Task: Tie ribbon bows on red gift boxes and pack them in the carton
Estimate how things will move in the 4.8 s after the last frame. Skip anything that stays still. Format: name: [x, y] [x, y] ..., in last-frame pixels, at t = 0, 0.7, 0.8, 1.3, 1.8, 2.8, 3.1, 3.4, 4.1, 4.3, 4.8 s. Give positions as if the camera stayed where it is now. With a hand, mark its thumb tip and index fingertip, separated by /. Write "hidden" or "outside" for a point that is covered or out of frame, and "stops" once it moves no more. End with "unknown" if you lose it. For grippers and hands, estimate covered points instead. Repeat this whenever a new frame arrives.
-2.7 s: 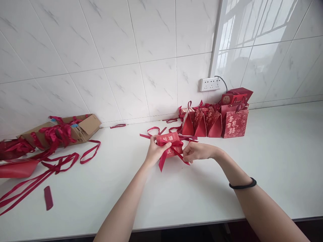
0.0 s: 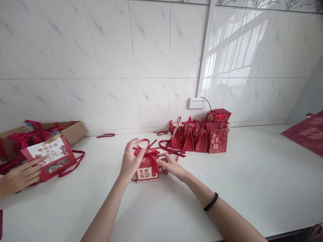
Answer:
small red gift box with ribbon bow: [147, 166] [140, 167] [141, 167] [142, 162] [143, 154] [142, 163] [135, 168] [129, 165] stops
triangular red gift box with gold handle: [51, 159] [51, 159] [51, 159] [51, 159] [127, 125] [80, 117] [109, 96] [187, 157] [162, 170] [158, 167] [153, 177]
left hand: [142, 148]/[141, 142] [107, 154]/[102, 147] [90, 154]/[83, 146] [111, 142]/[107, 137] [125, 134]/[121, 130] [56, 120]/[57, 113] [93, 104]/[82, 102] [161, 152]/[156, 152] [165, 169]/[161, 156] [166, 168]/[161, 156] [158, 160]/[158, 160]
right hand: [155, 158]/[158, 158] [154, 172]/[154, 163] [154, 172]/[153, 164] [152, 171]/[152, 165] [153, 170]/[152, 167] [151, 170]/[151, 163] [150, 173]/[147, 167] [190, 140]/[178, 145] [171, 147]/[174, 151] [165, 154]/[169, 140] [164, 156]/[165, 160]

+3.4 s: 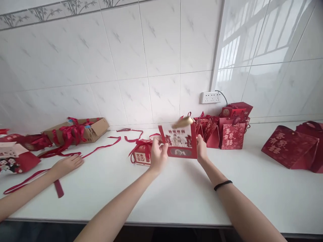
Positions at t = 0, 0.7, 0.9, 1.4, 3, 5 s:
triangular red gift box with gold handle: [179, 140] [165, 154] [162, 151] [153, 156] [147, 159] [154, 147]
left hand: [168, 143]/[164, 143] [172, 158]/[170, 147] [174, 157]/[169, 147] [165, 149]/[166, 150] [161, 150]/[163, 141] unknown
right hand: [198, 133]/[187, 139] [179, 139]/[182, 144] [173, 145]/[177, 134] [171, 146]/[172, 150] [164, 154]/[167, 160] [174, 151]/[169, 150]

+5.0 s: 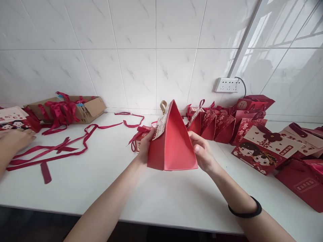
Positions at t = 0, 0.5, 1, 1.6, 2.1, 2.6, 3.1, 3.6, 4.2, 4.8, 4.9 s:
triangular red gift box with gold handle: [172, 140] [171, 146] [179, 155] [187, 134] [141, 141] stops
cartoon couple gift box with dark red handle: [263, 150] [263, 150] [263, 150] [263, 150] [263, 150] [263, 150] [251, 149] [182, 174] [208, 210] [149, 177] [154, 175]
right hand: [193, 146]/[182, 142] [183, 154]/[184, 147] [198, 150]/[181, 144] [196, 130]/[197, 134] [157, 151]/[155, 150] [182, 143]/[177, 138] [266, 136]/[261, 137] [174, 141]/[174, 147] [172, 159]/[172, 157] [171, 148]/[168, 148] [174, 143]/[172, 140]

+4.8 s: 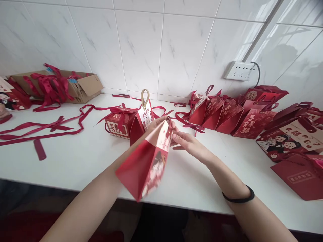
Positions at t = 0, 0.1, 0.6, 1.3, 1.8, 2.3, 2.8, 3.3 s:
cartoon couple gift box with dark red handle: [148, 161] [154, 160] [184, 157] [192, 167] [191, 172] [186, 159] [183, 151] [182, 141]
left hand: [171, 120]/[168, 126] [169, 114]/[164, 120] [170, 116]/[164, 121] [174, 122]/[173, 123] [175, 122]/[165, 129] [166, 109]/[171, 119] [178, 123]/[173, 126] [181, 129]/[174, 136]
right hand: [172, 134]/[168, 134] [176, 129]/[173, 127] [186, 141]/[183, 146] [195, 150]/[195, 153] [196, 154]/[195, 158] [192, 143]/[189, 144] [189, 140]/[187, 140] [189, 129]/[191, 125]

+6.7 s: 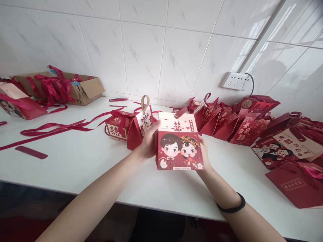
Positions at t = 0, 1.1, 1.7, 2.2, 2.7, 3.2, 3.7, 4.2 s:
triangular red gift box with gold handle: [140, 128] [140, 128] [140, 128] [143, 127] [146, 119] [161, 118] [182, 131] hidden
cartoon couple gift box with dark red handle: [179, 143] [179, 143] [169, 130] [160, 134] [160, 134] [162, 133] [163, 132] [164, 130]
left hand: [163, 119]/[176, 128] [170, 124]/[165, 134] [174, 144]/[180, 132] [146, 112]/[135, 99] [143, 111]/[139, 111] [166, 140]/[168, 151] [178, 156]/[178, 154] [161, 129]/[160, 112]
right hand: [187, 134]/[183, 137] [198, 127]/[184, 133] [170, 150]/[167, 135] [167, 153]/[165, 144] [167, 155]/[163, 150] [182, 135]/[204, 114] [195, 139]/[208, 131] unknown

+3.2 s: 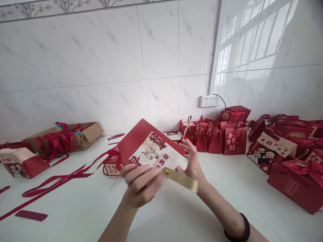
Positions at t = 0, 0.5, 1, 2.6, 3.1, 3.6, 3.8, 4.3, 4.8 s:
triangular red gift box with gold handle: [150, 153] [168, 160] hidden [141, 157] stops
cartoon couple gift box with dark red handle: [159, 162] [160, 161] [161, 159] [126, 159] stops
larger red gift box with bow and cord handle: [297, 186] [297, 186] [297, 186] [278, 179] [166, 157] [171, 161] [169, 160] [171, 172] [173, 181]
left hand: [156, 171]/[158, 181] [171, 183]/[168, 182] [157, 159]/[153, 144] [164, 164]/[171, 159] [154, 153]/[161, 145] [163, 160]/[163, 147] [165, 159]/[159, 146] [160, 154]/[169, 154] [167, 161]/[171, 163]
right hand: [174, 161]/[185, 140] [183, 164]/[187, 156] unknown

